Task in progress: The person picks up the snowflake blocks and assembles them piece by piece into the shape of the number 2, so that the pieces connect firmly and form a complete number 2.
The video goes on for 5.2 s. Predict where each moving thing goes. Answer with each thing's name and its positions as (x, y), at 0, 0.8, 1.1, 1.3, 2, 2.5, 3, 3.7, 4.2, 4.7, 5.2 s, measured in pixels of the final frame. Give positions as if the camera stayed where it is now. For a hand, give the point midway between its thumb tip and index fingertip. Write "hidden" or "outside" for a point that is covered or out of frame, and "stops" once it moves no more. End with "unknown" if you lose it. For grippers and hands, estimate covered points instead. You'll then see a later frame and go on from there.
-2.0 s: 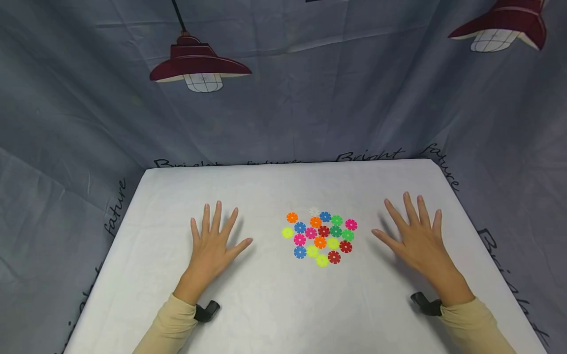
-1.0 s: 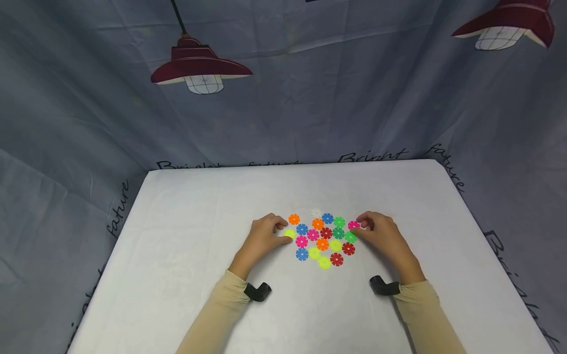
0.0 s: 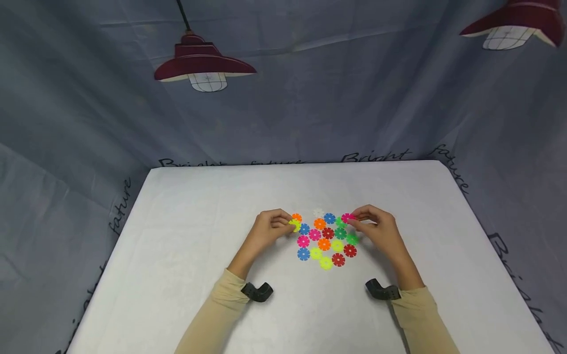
yellow snowflake block: (295, 225) (299, 228) stops
pink snowflake block: (347, 218) (312, 225) (314, 227) (313, 228) (313, 231) (310, 230) (310, 233) (307, 230) (309, 225) (311, 224) (311, 230)
right hand: (356, 220) (320, 229) (319, 232) (320, 233) (321, 235) (317, 233) (318, 236) (316, 235) (316, 231) (318, 229) (317, 236)

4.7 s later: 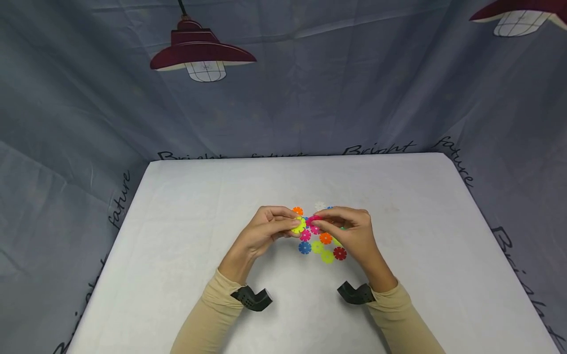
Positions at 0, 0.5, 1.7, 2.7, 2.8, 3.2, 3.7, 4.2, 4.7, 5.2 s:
yellow snowflake block: (337, 241) (337, 241) (337, 241) (337, 241) (338, 239) (336, 238) (332, 212) (320, 209) (317, 213) (315, 214)
right hand: (320, 224) (319, 231) (318, 227) (345, 241) (345, 242) (342, 239) (341, 212) (328, 209) (325, 211) (321, 212)

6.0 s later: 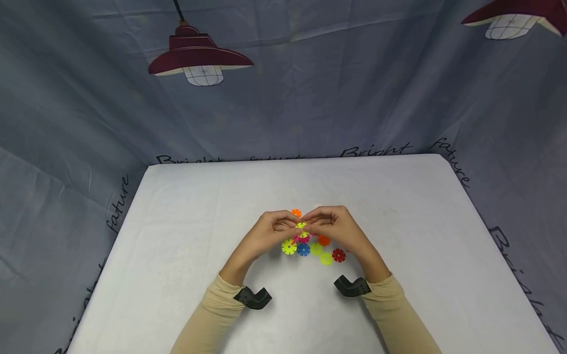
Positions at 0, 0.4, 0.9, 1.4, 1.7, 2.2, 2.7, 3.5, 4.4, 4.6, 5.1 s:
yellow snowflake block: (289, 247) (282, 241) stops
pink snowflake block: (295, 238) (289, 232) stops
yellow snowflake block: (301, 229) (296, 224) (292, 220) (293, 221) (295, 221) (294, 222) (295, 222) (295, 225) (293, 221) stops
orange snowflake block: (323, 240) (323, 240) (323, 238) (317, 223) (309, 219) (307, 220) (309, 220) (306, 224) (303, 218) stops
left hand: (308, 229) (301, 222) (298, 217) (298, 218) (299, 219) (300, 219) (301, 220) (301, 222) (299, 217) stops
right hand: (309, 226) (320, 228) (330, 241) (324, 225) (318, 221) (316, 224) (316, 225) (314, 228) (319, 234) (322, 246) (323, 249)

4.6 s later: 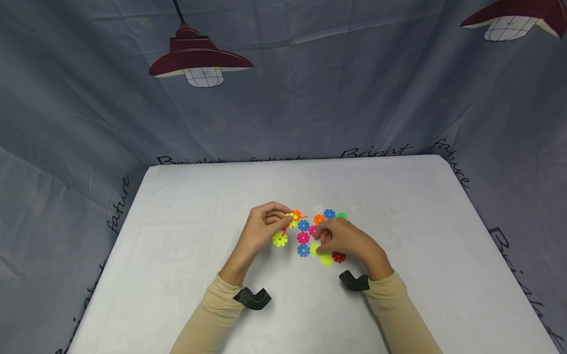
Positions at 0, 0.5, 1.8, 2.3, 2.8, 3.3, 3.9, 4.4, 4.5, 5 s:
yellow snowflake block: (280, 239) (282, 240) (283, 243) (282, 244) (285, 255) (284, 262) stops
pink snowflake block: (285, 229) (286, 230) (288, 233) (288, 234) (288, 245) (286, 252) (284, 250) stops
yellow snowflake block: (291, 220) (292, 220) (294, 225) (295, 226) (292, 236) (289, 241) (283, 240) stops
orange snowflake block: (302, 217) (301, 217) (303, 221) (303, 223) (300, 230) (297, 234) (288, 231) stops
yellow snowflake block: (315, 250) (316, 249) (314, 218) (311, 219) (307, 224) (303, 227) (296, 223) stops
yellow snowflake block: (326, 260) (326, 260) (326, 260) (326, 260) (326, 260) (326, 260) (326, 260) (327, 260) (327, 259) (315, 221)
left hand: (299, 217) (297, 217) (299, 223) (299, 224) (304, 229) (305, 230) (299, 225) stops
right hand: (322, 247) (323, 250) (320, 216) (319, 217) (314, 222) (309, 225) (322, 243) (333, 261) (333, 261) (321, 223)

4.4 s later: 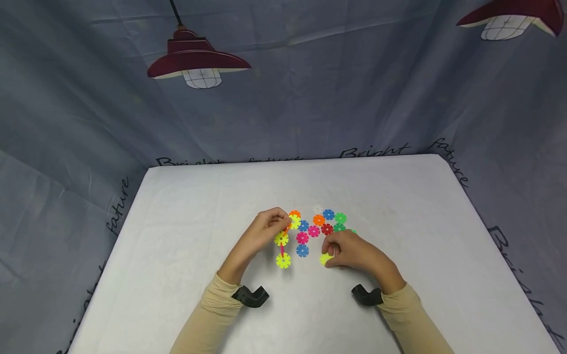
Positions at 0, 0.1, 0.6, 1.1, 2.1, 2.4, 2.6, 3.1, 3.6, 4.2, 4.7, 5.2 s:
yellow snowflake block: (326, 260) (326, 259) (313, 221) (307, 222) (305, 223) (304, 223) (304, 223) (300, 219) (300, 219) (301, 219) (302, 222) (303, 224)
pink snowflake block: (314, 231) (314, 231) (314, 231) (314, 231) (314, 231) (314, 231) (314, 231) (314, 231) (315, 232) (313, 218) (311, 221) (312, 224)
right hand: (332, 261) (332, 261) (320, 223) (312, 225) (310, 227) (309, 227) (309, 228) (314, 226) (319, 235) (317, 217) (314, 219) (313, 219)

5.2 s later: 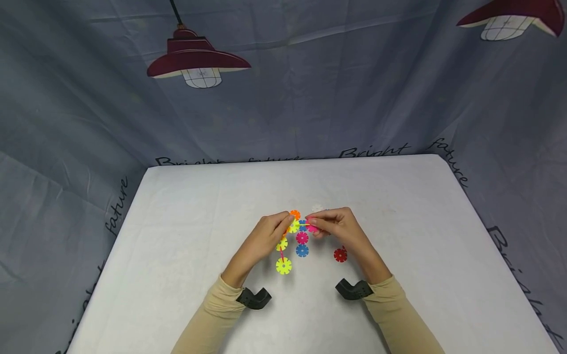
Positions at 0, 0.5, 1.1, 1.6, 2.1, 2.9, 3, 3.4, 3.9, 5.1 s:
yellow snowflake block: (283, 265) (288, 263) (298, 283) (299, 272) (302, 272) (303, 277) (302, 278) (302, 280) (304, 279) (302, 274)
pink snowflake block: (282, 255) (285, 253) (290, 275) (289, 266) (291, 266) (293, 270) (292, 271) (293, 272) (294, 272) (291, 267)
yellow snowflake block: (281, 243) (280, 242) (281, 266) stops
orange snowflake block: (283, 231) (283, 231) (280, 254) stops
yellow snowflake block: (293, 226) (291, 223) (281, 243) (276, 237) stops
yellow snowflake block: (303, 224) (300, 219) (288, 234) (282, 227) stops
pink snowflake block: (312, 224) (307, 216) (297, 229) (288, 220) (288, 220) (293, 224) (293, 224) (294, 227) (294, 226) (290, 223)
blue snowflake block: (302, 251) (302, 251) (302, 251) (302, 251) (302, 248) (305, 221) (305, 222) (305, 226) (304, 224) (299, 220)
right hand: (313, 220) (316, 215) (304, 230) (309, 253) (308, 248) (310, 227) (310, 227) (309, 229) (306, 227) (312, 227)

